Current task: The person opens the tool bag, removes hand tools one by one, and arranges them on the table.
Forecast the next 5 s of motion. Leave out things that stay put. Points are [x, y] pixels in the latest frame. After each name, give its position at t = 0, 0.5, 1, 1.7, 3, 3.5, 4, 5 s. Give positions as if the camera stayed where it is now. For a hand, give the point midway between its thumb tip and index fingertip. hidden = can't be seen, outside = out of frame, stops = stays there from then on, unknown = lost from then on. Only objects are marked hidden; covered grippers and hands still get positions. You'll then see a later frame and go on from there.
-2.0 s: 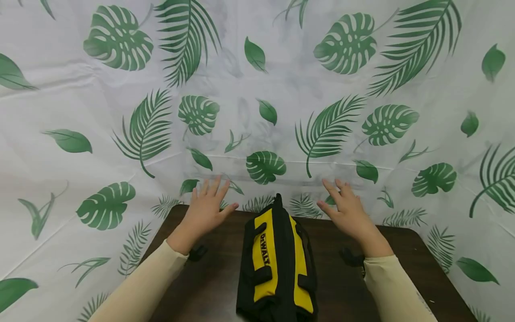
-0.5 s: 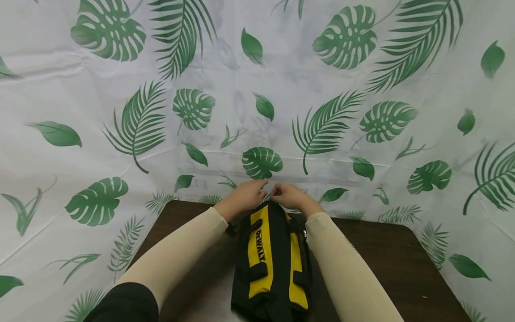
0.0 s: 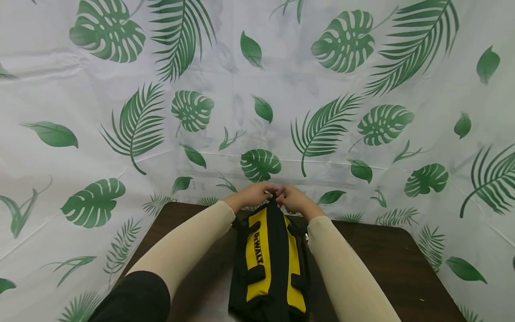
left hand: [280, 193] [278, 198] [276, 196] [277, 196] [280, 217] [255, 224] [240, 231] [241, 224]
right hand: [279, 198] [281, 200] [280, 218] [278, 272] [278, 285] [295, 259] [312, 251] [312, 241]

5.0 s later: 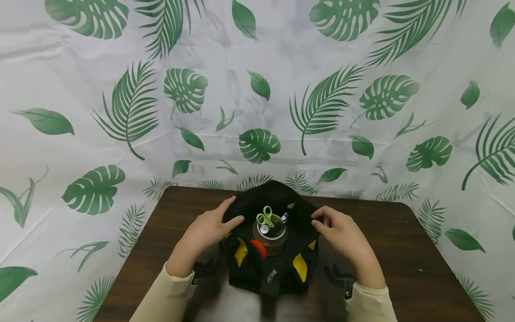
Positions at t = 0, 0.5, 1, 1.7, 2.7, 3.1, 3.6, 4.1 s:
orange and black utility knife: [279, 224] [279, 224] [279, 224] [280, 223] [284, 213] [304, 199] [339, 187] [341, 216]
right hand: [313, 221] [291, 212] [280, 209] [282, 223] [293, 200] [327, 187] [358, 198] [356, 227]

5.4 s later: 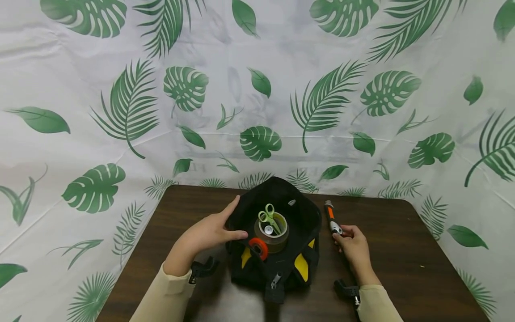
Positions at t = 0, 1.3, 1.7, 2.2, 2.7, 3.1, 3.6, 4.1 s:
blue and white glue stick: [269, 230] [269, 230] [269, 230] [269, 230] [269, 230] [268, 231] [269, 220] [275, 216]
right hand: [338, 231] [351, 213] [303, 201] [259, 204] [262, 220] [264, 228] [269, 221] [282, 205]

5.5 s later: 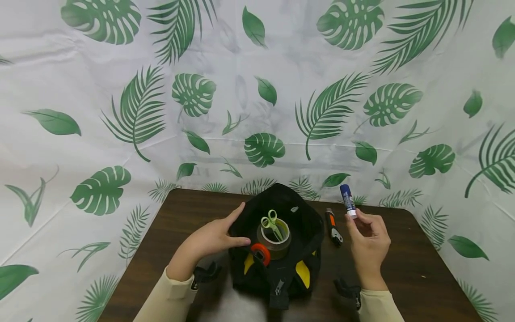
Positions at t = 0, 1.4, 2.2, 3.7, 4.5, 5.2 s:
blue and white glue stick: [348, 201] [345, 227] stops
right hand: [354, 215] [351, 234] [357, 232] [333, 224] [283, 217] [266, 218]

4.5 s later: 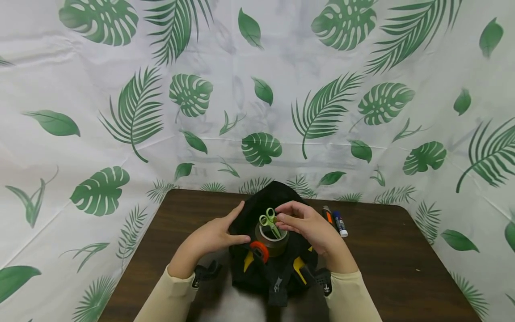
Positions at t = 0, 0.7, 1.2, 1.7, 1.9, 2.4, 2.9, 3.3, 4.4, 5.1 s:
light green scissors: [271, 223] [271, 223] [269, 227] [274, 220] [276, 215] [287, 205] [311, 195] [360, 203] [355, 227] [353, 227]
right hand: [281, 214] [264, 216] [274, 228] [277, 216] [277, 213] [290, 205] [324, 201] [371, 211] [362, 234] [360, 236]

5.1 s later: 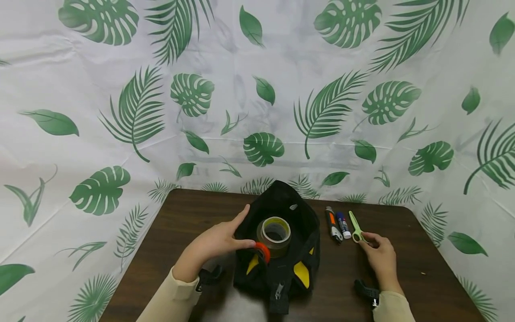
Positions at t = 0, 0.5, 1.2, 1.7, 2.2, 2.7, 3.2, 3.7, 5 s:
right hand: [364, 237] [376, 232] [370, 226] [342, 217] [300, 217] [269, 205] [266, 208] [270, 220] [277, 221]

